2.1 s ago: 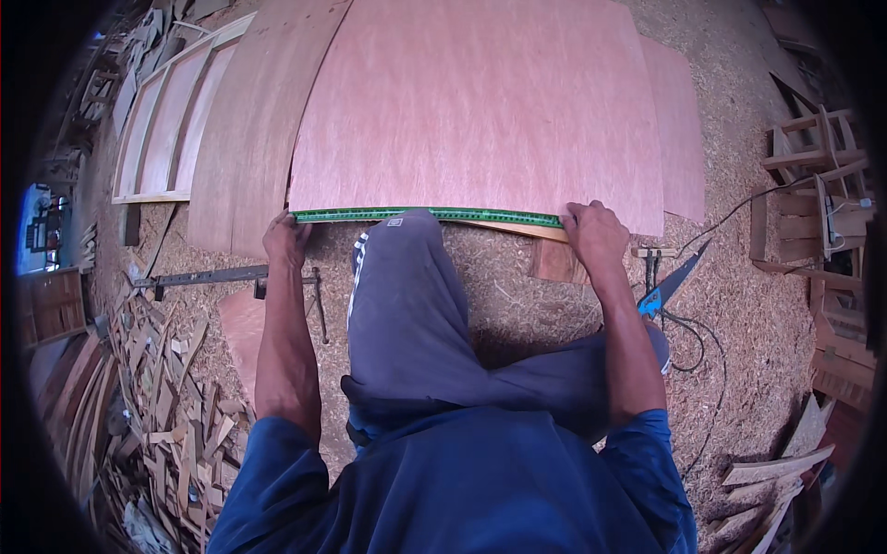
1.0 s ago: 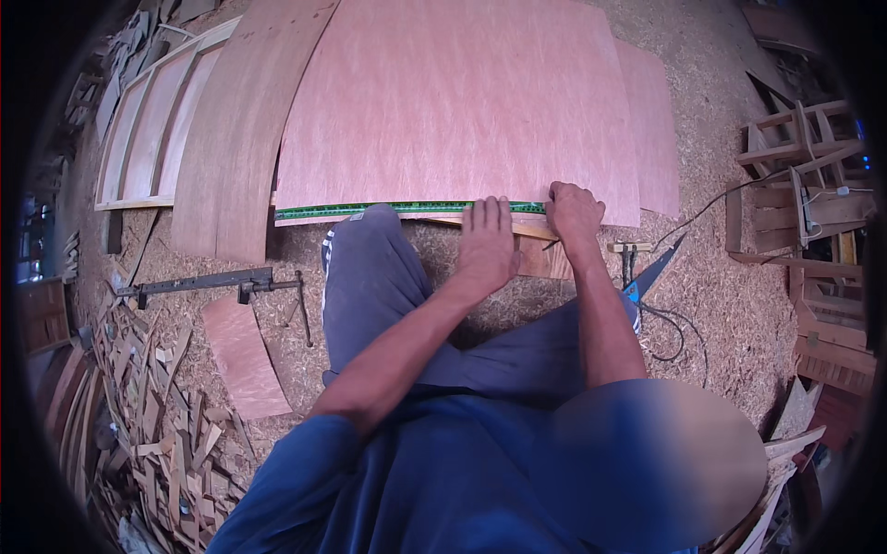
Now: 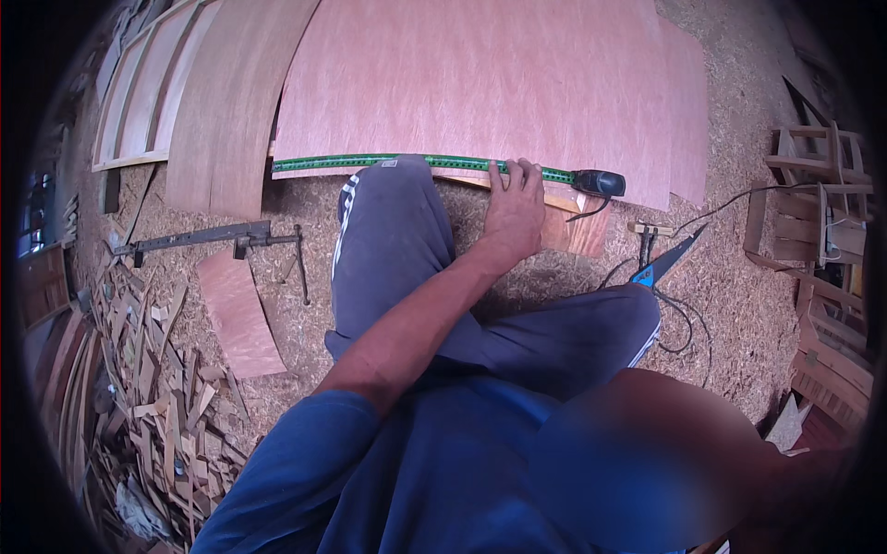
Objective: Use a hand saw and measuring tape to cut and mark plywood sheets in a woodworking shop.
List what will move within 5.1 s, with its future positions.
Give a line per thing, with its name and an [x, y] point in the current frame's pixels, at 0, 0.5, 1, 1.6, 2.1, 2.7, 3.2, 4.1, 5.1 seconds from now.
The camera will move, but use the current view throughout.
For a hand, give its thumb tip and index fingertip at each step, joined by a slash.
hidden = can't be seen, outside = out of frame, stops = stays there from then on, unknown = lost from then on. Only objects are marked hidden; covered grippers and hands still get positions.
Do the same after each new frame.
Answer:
black tape measure with green blade: [597, 183] [597, 183] [597, 183] [597, 183] [597, 183] [597, 183] [597, 183] [597, 183] [614, 217]
yellow pencil: hidden [558, 134] [534, 131] [518, 145] [516, 144] [514, 140] [516, 138] [554, 151] hidden
wide pink plywood sheet: [474, 69] [474, 69] [474, 69] [474, 69] [474, 69] [474, 69] [474, 69] [474, 69] [474, 30]
left hand: [532, 220]/[531, 166] [531, 217]/[529, 173] [529, 226]/[534, 177] [528, 220]/[532, 176] [529, 218]/[533, 174] [531, 224]/[534, 175] [531, 218]/[534, 173] [531, 222]/[531, 177] [326, 156]/[341, 168]
right hand: [750, 326]/[787, 295] [553, 140]/[547, 123] [515, 126]/[513, 132] [506, 149]/[504, 154] [502, 150]/[502, 153] [497, 150]/[499, 152] [498, 148]/[498, 151] [541, 141]/[547, 129] [602, 208]/[604, 198]

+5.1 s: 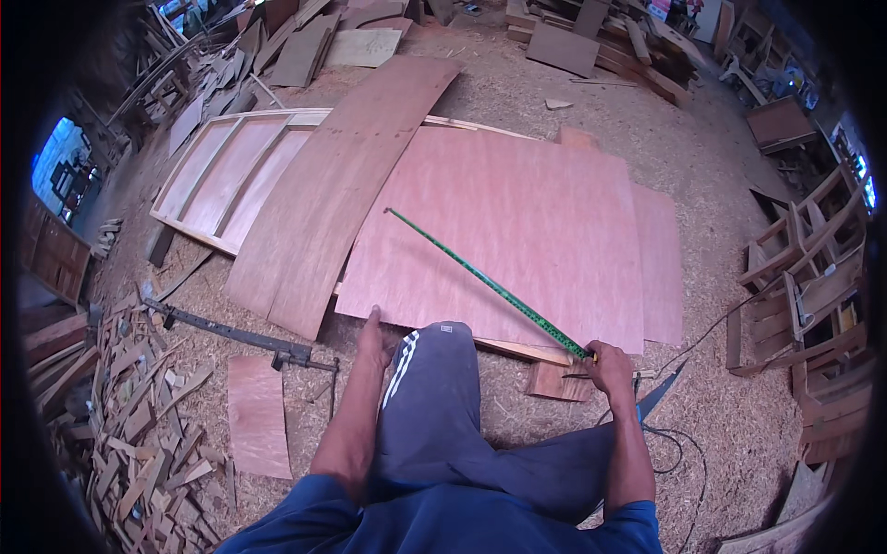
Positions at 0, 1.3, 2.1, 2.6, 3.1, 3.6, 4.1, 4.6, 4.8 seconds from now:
black tape measure with green blade: [593, 360] [570, 263] [581, 238] [583, 236] [586, 236] [587, 244] stops
yellow pencil: hidden hidden [588, 225] [581, 224] [580, 226] [554, 218] stops
wide pink plywood sheet: [499, 229] [456, 312] [492, 299] stops
left hand: [378, 307]/[385, 320] [354, 404]/[360, 414] [359, 366]/[351, 381] [534, 234]/[523, 203] [551, 239]/[534, 212] [547, 242]/[533, 214] [532, 231]/[521, 211] [523, 232]/[523, 214] [523, 231]/[523, 216]
right hand: [587, 359]/[589, 351] [573, 261]/[570, 263] [577, 244]/[577, 235] [576, 240]/[576, 232] [575, 241]/[576, 227] [549, 210]/[549, 206] [543, 212]/[540, 212] stops

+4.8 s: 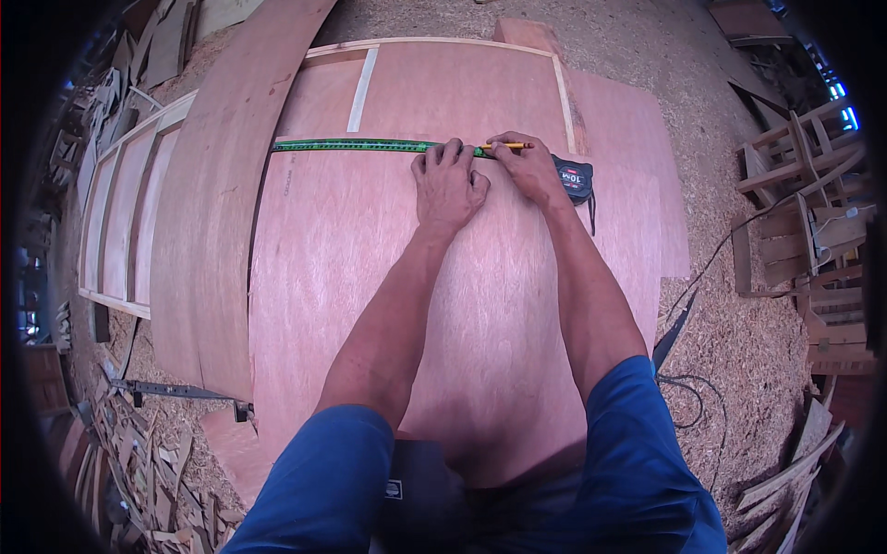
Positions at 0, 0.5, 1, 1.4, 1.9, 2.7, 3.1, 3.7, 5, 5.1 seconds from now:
black tape measure with green blade: [574, 180] [574, 180] [574, 180] [574, 180] [546, 189] [671, 434] hidden hidden hidden hidden
yellow pencil: [507, 145] [507, 145] [506, 143] [509, 142] [532, 177] hidden hidden hidden [564, 407] [575, 402]
wide pink plywood sheet: [450, 280] [450, 280] [450, 280] [450, 280] [450, 280] [465, 286] [535, 227] [620, 217] stops
long brown plywood sheet: [216, 166] [216, 166] [216, 166] [216, 166] [216, 166] [216, 166] [216, 166] [229, 158] [363, 237] [381, 239]
left hand: [475, 175]/[470, 153] [476, 177]/[469, 150] [476, 177]/[469, 151] [477, 178]/[469, 151] [476, 178]/[481, 144] [301, 436]/[281, 428] [339, 353]/[292, 360] [208, 363]/[223, 377] [218, 250]/[235, 248] [234, 240]/[247, 238]
right hand: [496, 144]/[494, 144] [495, 144]/[493, 145] [495, 145]/[494, 145] [499, 141]/[497, 132] [527, 194]/[522, 176] [669, 428]/[673, 424] [613, 452]/[612, 451] [663, 465]/[660, 456] [531, 406]/[542, 368] [543, 402]/[553, 368]

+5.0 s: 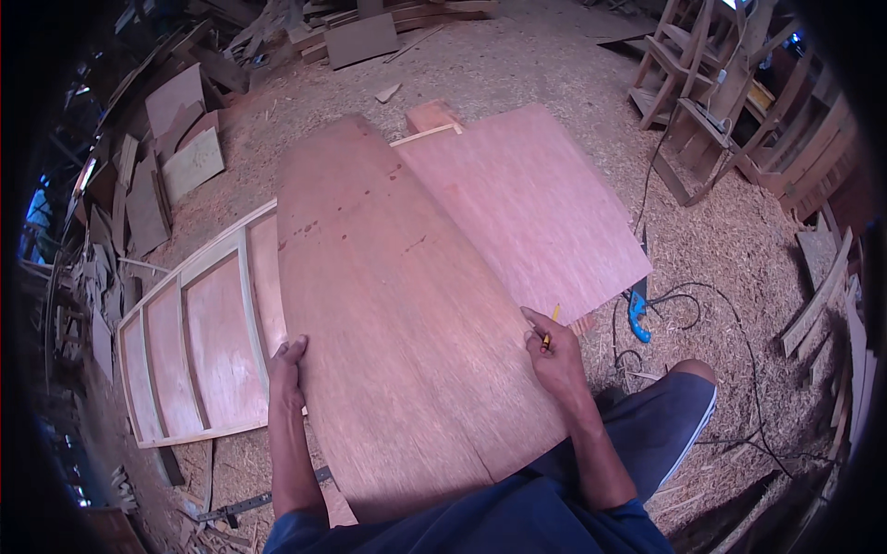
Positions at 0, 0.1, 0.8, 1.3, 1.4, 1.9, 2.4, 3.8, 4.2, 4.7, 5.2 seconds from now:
yellow pencil: [552, 327] [559, 324] [595, 258] [564, 305] [558, 315] [556, 325] [566, 354] stops
long brown plywood sheet: [388, 305] [401, 301] [438, 254] [425, 255] [419, 254] [411, 250] [412, 259] [397, 246] stops
left hand: [299, 339]/[306, 338] [310, 327]/[314, 327] [370, 254]/[374, 262] [367, 280]/[362, 293] [362, 284]/[355, 297] [351, 301]/[348, 309] [346, 299]/[350, 306] [325, 274]/[321, 276] stops
right hand: [531, 335]/[526, 313] [539, 332]/[535, 311] [572, 261]/[574, 253] [541, 304]/[548, 291] [532, 315]/[540, 301] [530, 331]/[538, 315] [540, 343]/[546, 342] stops

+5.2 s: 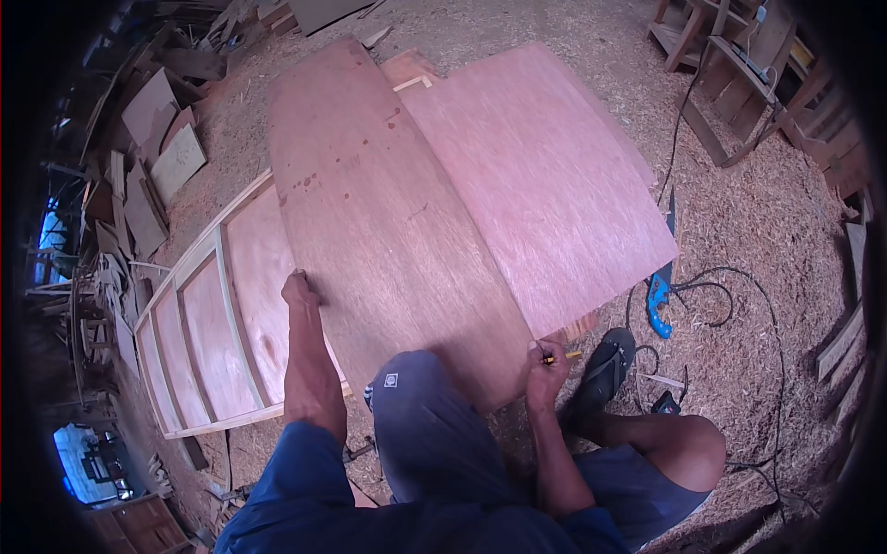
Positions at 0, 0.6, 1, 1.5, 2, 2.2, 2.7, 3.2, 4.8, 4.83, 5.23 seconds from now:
yellow pencil: [560, 357] [561, 357] [561, 357] [561, 358] [562, 357] [561, 358] [561, 359] [519, 227] [569, 339] [563, 342] [564, 333]
left hand: [301, 269]/[298, 266] [299, 245]/[300, 246] [311, 270]/[304, 265] [308, 262]/[300, 260] [307, 254]/[300, 257] [342, 229]/[328, 221] [446, 213]/[410, 161] [449, 222]/[411, 164] [444, 248]/[419, 214] [438, 264]/[414, 230] [388, 364]/[342, 360]
right hand: [533, 344]/[535, 347] [534, 343]/[535, 345] [532, 343]/[535, 344] [532, 343]/[534, 345] [532, 343]/[535, 346] [531, 344]/[535, 347] [530, 347]/[533, 349] [531, 229]/[540, 217] [564, 372]/[562, 350] [560, 369]/[560, 346] [547, 354]/[560, 333]

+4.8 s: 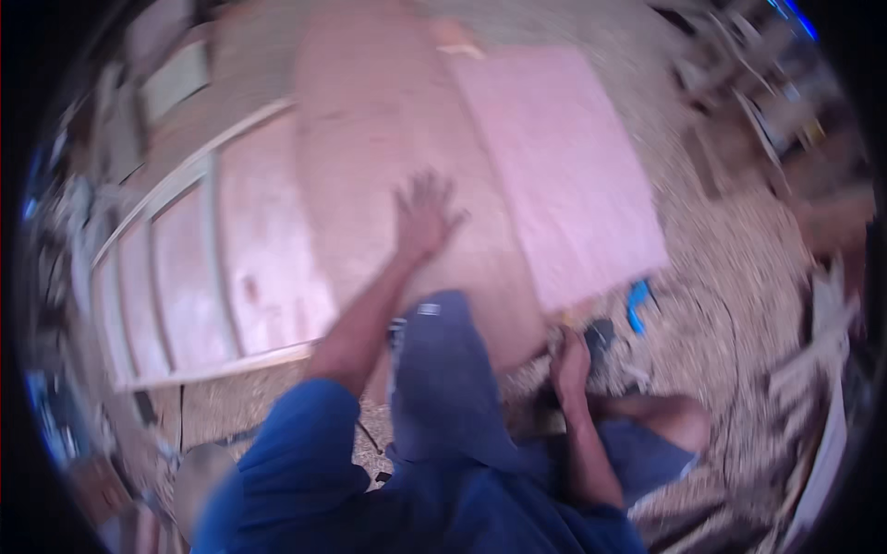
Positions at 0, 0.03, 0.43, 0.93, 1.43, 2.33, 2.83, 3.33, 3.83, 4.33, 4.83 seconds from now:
yellow pencil: [570, 319] [564, 321] [564, 313] [575, 222] hidden hidden hidden hidden hidden hidden hidden
wide pink plywood sheet: [554, 166] [554, 166] [554, 166] [554, 166] [554, 166] [493, 174] [514, 177] [496, 174] stops
long brown plywood sheet: [402, 180] [402, 180] [390, 179] [292, 196] [297, 134] stops
hand saw with blue handle: [638, 296] [638, 296] [638, 296] [638, 296] [638, 296] [638, 296] [638, 296] [639, 289] [724, 306] [533, 72] [516, 70]
left hand: [465, 214]/[445, 176] [458, 227]/[438, 190] [392, 322]/[340, 313] [219, 304]/[196, 301] [406, 312]/[379, 269] [389, 266]/[339, 259] [409, 244]/[366, 234] [404, 258]/[358, 226] [453, 156]/[415, 130] [468, 62]/[432, 50] [471, 59]/[434, 52]
right hand: [562, 348]/[561, 328] [558, 344]/[560, 324] [547, 330]/[559, 312] [580, 261]/[588, 216] unknown

